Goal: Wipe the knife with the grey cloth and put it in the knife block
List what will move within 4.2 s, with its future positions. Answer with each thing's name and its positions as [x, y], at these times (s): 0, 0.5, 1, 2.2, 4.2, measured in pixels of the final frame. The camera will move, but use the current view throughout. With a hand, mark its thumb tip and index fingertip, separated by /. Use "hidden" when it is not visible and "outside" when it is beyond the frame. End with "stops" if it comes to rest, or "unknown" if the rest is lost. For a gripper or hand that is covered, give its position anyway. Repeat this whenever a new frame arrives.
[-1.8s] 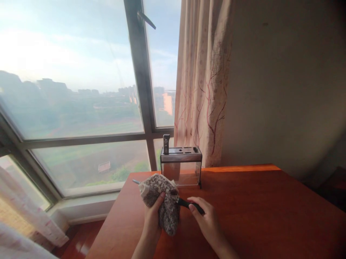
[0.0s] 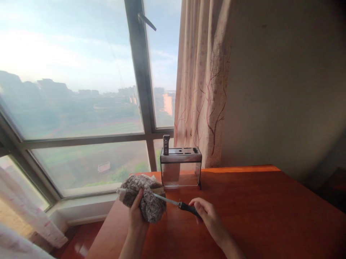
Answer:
grey cloth: [143, 197] [146, 198] [149, 198] [168, 204] [178, 196]
right hand: [196, 203]/[190, 209] [189, 207]/[185, 214] [197, 199]/[192, 211] [191, 206]/[190, 223] [191, 211]/[181, 204]

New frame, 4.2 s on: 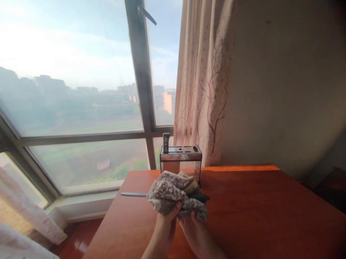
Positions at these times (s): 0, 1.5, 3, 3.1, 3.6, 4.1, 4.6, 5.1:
grey cloth: [177, 194] [210, 195] [213, 197] [214, 197] [212, 196] [213, 194] [212, 197] [210, 199]
black-handled knife (honing steel): [165, 196] [193, 207] [200, 193] [201, 192] [202, 192] [201, 191] [202, 193] [205, 197]
left hand: [180, 202]/[175, 189] [189, 209]/[191, 228] [182, 209]/[186, 202] [182, 212]/[187, 202] [190, 207]/[191, 218] [190, 206]/[193, 217] [192, 208]/[194, 219] [193, 210]/[197, 224]
right hand: [190, 209]/[180, 203] [218, 190]/[210, 185] [215, 188]/[215, 186] [216, 188]/[217, 184] [207, 197]/[210, 196] [207, 198]/[212, 193] [207, 199]/[211, 194] [209, 199]/[211, 191]

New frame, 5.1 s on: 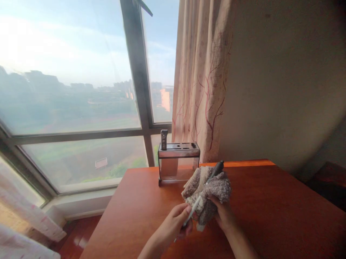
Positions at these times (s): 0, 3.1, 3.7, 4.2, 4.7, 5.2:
grey cloth: [208, 194] [209, 198] [202, 200] [203, 201] stops
black-handled knife (honing steel): [203, 193] [193, 185] [199, 193] [195, 193] [200, 196] [195, 193]
left hand: [192, 206]/[196, 218] [185, 201]/[187, 207] [191, 206]/[190, 217] [190, 205]/[190, 214] [194, 210]/[198, 220] [188, 205]/[185, 217]
right hand: [208, 194]/[209, 186] [217, 194]/[210, 189] [204, 194]/[204, 189] [206, 190]/[205, 188] [205, 190]/[204, 187] [205, 188]/[205, 186]

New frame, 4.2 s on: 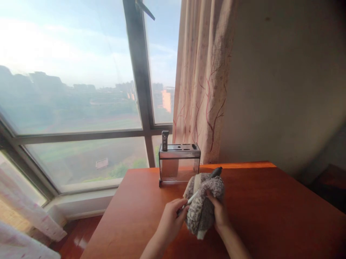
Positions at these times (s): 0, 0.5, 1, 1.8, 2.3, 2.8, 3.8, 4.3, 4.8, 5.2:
grey cloth: [203, 202] [204, 202] [205, 204] [211, 192] [214, 194] [212, 192] [211, 194] [221, 192] [218, 191] [218, 193]
black-handled knife (honing steel): [196, 194] [200, 197] [196, 194] [199, 201] [201, 201] [201, 203] [200, 201] [202, 202] [197, 199] [196, 201]
left hand: [190, 206]/[191, 215] [195, 211]/[199, 221] [189, 206]/[186, 217] [191, 209]/[192, 218] [194, 210]/[194, 219] [195, 208]/[192, 222] [193, 207]/[192, 216] [192, 209]/[194, 222] [188, 207]/[189, 207] [187, 208]/[187, 210]
right hand: [207, 192]/[206, 189] [205, 191]/[205, 188] [206, 189]/[206, 187] [225, 189]/[212, 184] [218, 189]/[215, 182] [216, 187]/[215, 181] [215, 190]/[215, 184] [229, 188]/[223, 183] [222, 185]/[220, 181] [222, 186]/[220, 182]

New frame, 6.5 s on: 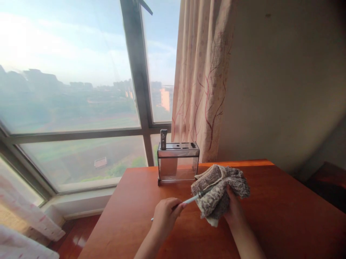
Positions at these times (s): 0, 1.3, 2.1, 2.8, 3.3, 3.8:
grey cloth: [220, 191] [213, 194] [215, 191] [216, 189] [209, 194] [200, 201]
black-handled knife (honing steel): [194, 199] [195, 202] [196, 211] [194, 201] [196, 209] [197, 192]
left hand: [184, 204]/[182, 215] [188, 203]/[188, 220] [193, 213]/[191, 230] [188, 206]/[188, 213] [193, 209]/[191, 225] [191, 205]/[189, 210]
right hand: [225, 184]/[220, 180] [219, 189]/[214, 183] unknown

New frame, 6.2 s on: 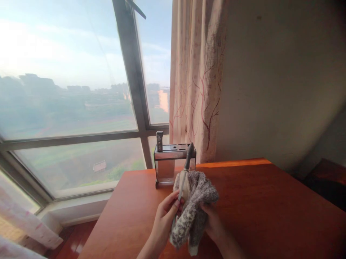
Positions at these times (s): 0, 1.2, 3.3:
grey cloth: [193, 209] [191, 226] [190, 222]
black-handled knife (honing steel): [183, 180] [186, 190] [188, 189]
left hand: [181, 202]/[183, 193] [185, 176]/[183, 169] [192, 176]/[189, 173]
right hand: [199, 203]/[192, 200] [194, 216]/[187, 198] [188, 211]/[188, 193]

